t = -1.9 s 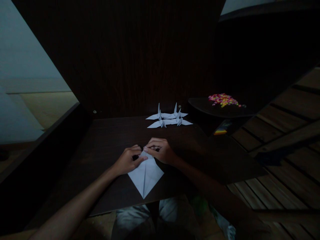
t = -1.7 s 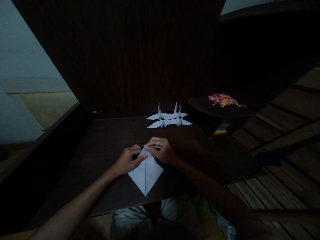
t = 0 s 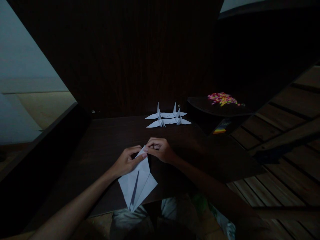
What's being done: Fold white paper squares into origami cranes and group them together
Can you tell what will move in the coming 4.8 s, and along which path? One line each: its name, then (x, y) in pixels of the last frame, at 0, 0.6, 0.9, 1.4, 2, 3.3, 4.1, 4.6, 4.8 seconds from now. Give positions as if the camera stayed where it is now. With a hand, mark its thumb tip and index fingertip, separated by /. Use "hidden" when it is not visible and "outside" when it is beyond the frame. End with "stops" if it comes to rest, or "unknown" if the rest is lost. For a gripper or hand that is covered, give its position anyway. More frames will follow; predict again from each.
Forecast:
partly folded white origami paper: (138, 179) (136, 179) (138, 171) (140, 168) (141, 168) (143, 168) (143, 165) (146, 162) (145, 161)
left hand: (147, 154)/(146, 160) (148, 156)/(147, 159) (143, 149)/(143, 151) (142, 148)/(141, 151) (141, 148)/(142, 151) (140, 148)/(142, 149) (139, 147)/(141, 147) (140, 150)/(141, 151) (139, 151)/(141, 152)

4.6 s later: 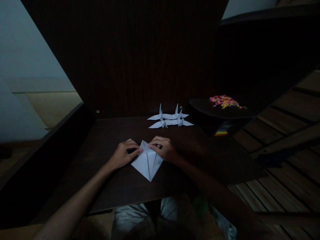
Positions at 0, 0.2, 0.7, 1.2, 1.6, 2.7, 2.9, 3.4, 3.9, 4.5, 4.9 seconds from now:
partly folded white origami paper: (147, 161) (146, 161) (146, 162) (145, 158) (145, 155) stops
left hand: (142, 150)/(143, 151) (141, 151)/(143, 152) (141, 154)/(139, 158) (141, 152)/(138, 149) (141, 154)/(143, 147) (143, 170)/(145, 143) (142, 170)/(145, 143) (142, 170)/(145, 145) (141, 176)/(145, 144) (141, 176)/(142, 141) (141, 177)/(142, 141)
right hand: (148, 147)/(148, 148) (149, 151)/(149, 150) (149, 153)/(152, 153) (149, 152)/(151, 147) (149, 150)/(146, 148) (148, 170)/(146, 141) (147, 171)/(146, 142) (145, 171)/(146, 142) (142, 172)/(143, 146) (144, 170)/(138, 155) (146, 173)/(136, 163)

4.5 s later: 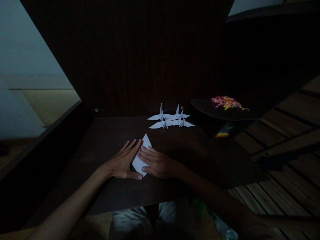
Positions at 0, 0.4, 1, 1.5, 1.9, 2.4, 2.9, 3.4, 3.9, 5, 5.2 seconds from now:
partly folded white origami paper: (143, 157) (143, 156) (143, 156) (143, 156) (142, 153) (142, 155) (141, 158) (135, 144) (141, 148) (144, 144) (145, 144)
left hand: (140, 178)/(141, 141) (139, 178)/(142, 141) (138, 160)/(142, 142) (140, 161)/(142, 141) (139, 156)/(143, 150) (142, 157)/(145, 153) (143, 155)/(145, 155) (132, 144)/(130, 138) (130, 139)/(134, 132) (135, 153)/(139, 137) (135, 156)/(138, 136)
right hand: (143, 172)/(137, 156) (145, 175)/(135, 164) (147, 186)/(137, 183) (151, 154)/(147, 153) (151, 153)/(147, 149) (150, 152)/(144, 148) (147, 151)/(143, 147) (150, 146)/(154, 130) (151, 147)/(149, 144) (156, 152)/(149, 139) (155, 150)/(150, 139)

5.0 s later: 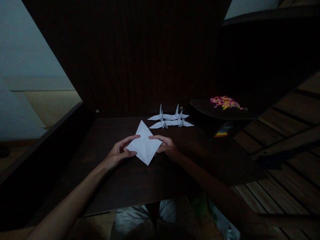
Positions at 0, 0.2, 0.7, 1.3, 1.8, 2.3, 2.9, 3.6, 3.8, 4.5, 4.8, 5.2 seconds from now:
partly folded white origami paper: (145, 143) (145, 143) (144, 145) (144, 147) (144, 146) (145, 144) (143, 148) (147, 149) (147, 150) (143, 165) (143, 162) (144, 149)
left hand: (135, 153)/(139, 136) (136, 155)/(139, 136) (138, 151)/(138, 137) (138, 144)/(140, 143) (138, 147)/(140, 142) (135, 151)/(139, 141) (138, 146)/(136, 143) (136, 144)/(140, 142) (142, 149)/(140, 141) (146, 163)/(145, 141) (146, 161)/(145, 142) (143, 154)/(143, 144)
right hand: (157, 151)/(150, 138) (155, 149)/(150, 138) (152, 144)/(149, 140) (151, 148)/(150, 137) (152, 145)/(148, 142) (156, 149)/(151, 137) (150, 149)/(148, 145) (151, 142)/(152, 139) (150, 144)/(153, 137) (145, 149)/(147, 149) (151, 142)/(150, 150) (157, 135)/(155, 140)

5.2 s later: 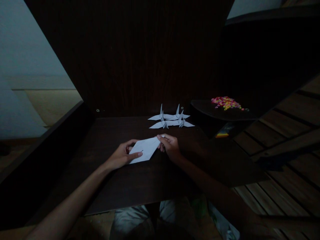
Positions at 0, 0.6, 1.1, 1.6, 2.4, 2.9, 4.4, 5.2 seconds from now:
left hand: (144, 154)/(143, 144) (134, 151)/(133, 152) (137, 150)/(136, 150) (136, 148)/(135, 149) (133, 151)/(132, 146) (131, 150)/(130, 142) (133, 144)/(130, 138) (132, 144)/(135, 139)
right hand: (158, 135)/(156, 140) (159, 141)/(160, 144) (148, 152)/(146, 150) (148, 152)/(148, 152) (154, 146)/(152, 146) (153, 146)/(152, 144) stops

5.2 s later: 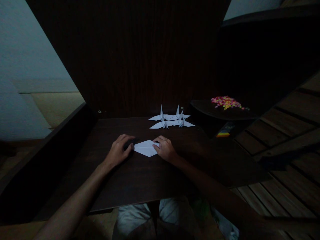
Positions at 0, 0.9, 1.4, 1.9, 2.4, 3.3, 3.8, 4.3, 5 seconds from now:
partly folded white origami paper: (148, 148) (148, 151) (148, 151) (148, 153) (148, 153) (147, 153) (147, 156) (147, 151) (147, 147)
left hand: (133, 144)/(136, 139) (145, 159)/(147, 154) (146, 157)/(148, 153) (143, 149)/(143, 142) (143, 150)/(143, 148) (143, 150)/(142, 150) (143, 152)/(143, 143) (141, 148)/(143, 147) (139, 146)/(144, 142)
right hand: (154, 145)/(152, 144) (153, 148)/(148, 144) (150, 152)/(148, 152) (149, 150)/(149, 145) (150, 151)/(150, 147) (150, 150)/(150, 149) (150, 149)/(150, 148) (149, 148)/(146, 144) (150, 146)/(150, 143)

